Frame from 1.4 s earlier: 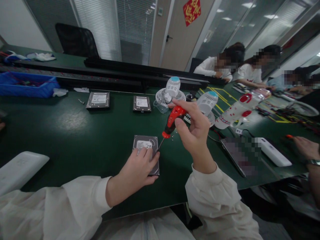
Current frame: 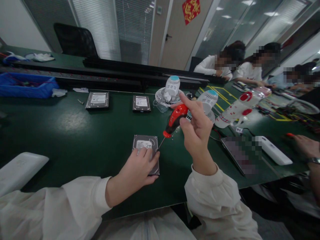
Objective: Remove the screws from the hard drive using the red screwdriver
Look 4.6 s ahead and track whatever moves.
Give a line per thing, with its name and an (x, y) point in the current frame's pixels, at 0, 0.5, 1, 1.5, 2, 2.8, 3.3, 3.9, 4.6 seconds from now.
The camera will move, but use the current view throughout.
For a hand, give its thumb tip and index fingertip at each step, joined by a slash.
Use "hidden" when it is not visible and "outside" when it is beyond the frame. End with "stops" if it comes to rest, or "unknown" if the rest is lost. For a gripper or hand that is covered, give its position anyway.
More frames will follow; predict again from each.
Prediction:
right hand: (179, 118)/(176, 95) (176, 118)/(173, 98) (172, 118)/(173, 99) (170, 118)/(174, 96) (173, 118)/(176, 94) (167, 120)/(176, 102) (171, 118)/(175, 101) (174, 118)/(176, 98) (168, 120)/(176, 101)

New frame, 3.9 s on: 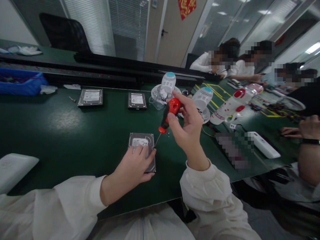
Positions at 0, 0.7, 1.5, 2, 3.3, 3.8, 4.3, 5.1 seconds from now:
red and black screwdriver: (167, 117) (168, 118) (169, 118) (169, 118) (169, 118) (178, 118) (175, 158) (165, 160)
small metal screw: hidden hidden (153, 148) (153, 148) (153, 148) (158, 140) hidden hidden
left hand: (153, 172)/(154, 149) (153, 171)/(154, 150) (153, 171)/(154, 149) (153, 171)/(154, 149) (153, 171)/(154, 149) (156, 169)/(152, 149) (153, 148)/(153, 146) (155, 145)/(153, 146)
right hand: (169, 115)/(171, 94) (163, 117)/(171, 97) (166, 116)/(173, 97) (166, 116)/(172, 98) (167, 116)/(173, 98) (175, 115)/(185, 101) (175, 166)/(178, 172) (165, 174)/(165, 170)

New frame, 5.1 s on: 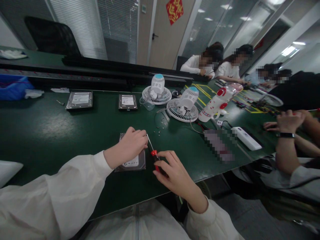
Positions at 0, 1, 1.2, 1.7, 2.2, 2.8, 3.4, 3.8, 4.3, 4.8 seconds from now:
red and black screwdriver: (155, 157) (158, 161) (158, 161) (158, 161) (158, 161) (158, 161) (158, 159) (180, 133) (160, 111) (164, 116)
small metal screw: hidden (159, 149) (158, 149) (169, 127) (165, 126) hidden hidden hidden hidden hidden
left hand: (145, 143)/(144, 145) (163, 148)/(155, 157) (160, 147)/(153, 156) (146, 163)/(144, 157) (141, 169)/(141, 160) (139, 158)/(139, 152) (149, 198)/(154, 190) (149, 195)/(157, 178) (154, 195)/(161, 172) (154, 194)/(160, 171)
right hand: (155, 170)/(155, 166) (159, 154)/(159, 155) (158, 152)/(157, 155) (169, 128)/(168, 130) (166, 127)/(165, 128) (171, 160)/(158, 158) (163, 165)/(157, 163) (171, 136)/(178, 127) (156, 112)/(171, 91) (159, 119)/(175, 100)

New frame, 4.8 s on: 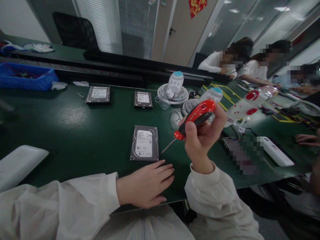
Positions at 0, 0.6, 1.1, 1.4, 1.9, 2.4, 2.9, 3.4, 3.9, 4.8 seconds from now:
red and black screwdriver: (192, 121) (177, 127) (177, 128) (178, 128) (177, 130) (175, 127) (174, 128) stops
right hand: (185, 124)/(209, 104) (167, 134)/(189, 110) (167, 135)/(192, 112) (167, 135)/(192, 113) (164, 137)/(189, 111) (167, 130)/(181, 105) (182, 130)/(181, 106) (175, 132)/(180, 111) (180, 131)/(181, 110) (172, 136)/(180, 114)

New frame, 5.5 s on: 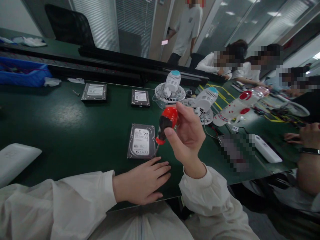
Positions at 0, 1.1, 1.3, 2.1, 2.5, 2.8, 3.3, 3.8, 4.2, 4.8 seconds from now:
red and black screwdriver: (166, 126) (171, 129) (172, 129) (171, 128) (168, 127) (167, 130) (165, 128) (170, 131) stops
right hand: (167, 131)/(177, 107) (173, 131)/(178, 116) (177, 132)/(178, 112) (179, 132)/(177, 111) (175, 132)/(176, 109) (171, 134)/(176, 111) (173, 129)/(181, 107) (167, 133)/(185, 113) (176, 131)/(181, 112) (169, 132)/(182, 111)

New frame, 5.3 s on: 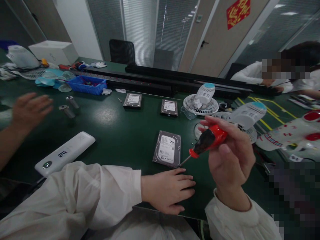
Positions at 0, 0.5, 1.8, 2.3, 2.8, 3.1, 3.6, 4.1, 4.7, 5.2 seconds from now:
right hand: (216, 145)/(223, 125) (210, 145)/(222, 123) (212, 145)/(222, 127) (217, 146)/(223, 126) (210, 145)/(224, 125) (211, 143)/(223, 123) (203, 145)/(224, 126) (217, 147)/(224, 128) (210, 147)/(225, 129) (216, 144)/(229, 128)

